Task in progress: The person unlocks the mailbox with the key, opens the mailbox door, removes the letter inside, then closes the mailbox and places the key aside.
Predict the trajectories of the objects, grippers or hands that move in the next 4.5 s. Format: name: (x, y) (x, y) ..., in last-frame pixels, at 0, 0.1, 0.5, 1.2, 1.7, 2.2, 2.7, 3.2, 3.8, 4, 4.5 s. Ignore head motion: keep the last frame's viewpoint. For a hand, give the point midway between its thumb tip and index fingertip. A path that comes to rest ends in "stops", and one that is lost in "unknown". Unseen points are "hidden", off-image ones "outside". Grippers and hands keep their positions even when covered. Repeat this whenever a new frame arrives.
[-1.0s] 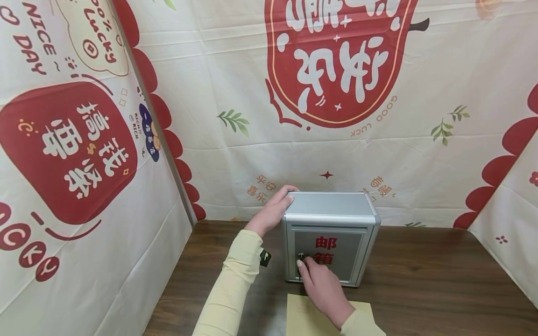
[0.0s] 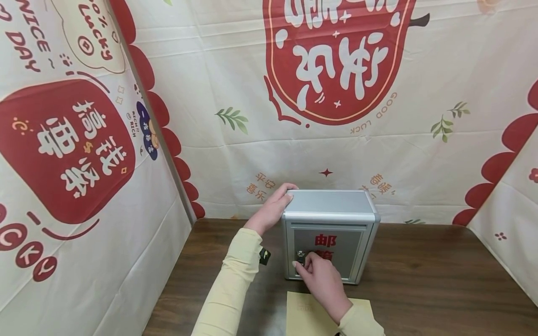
key with black head: (303, 259) (303, 258) (303, 258) (302, 261) (303, 269) (314, 277) (342, 289) (392, 299) (393, 301) (392, 300) hidden
right hand: (308, 266) (308, 266) (308, 266) (306, 265) (308, 271) (321, 280) (350, 292) (397, 303) stops

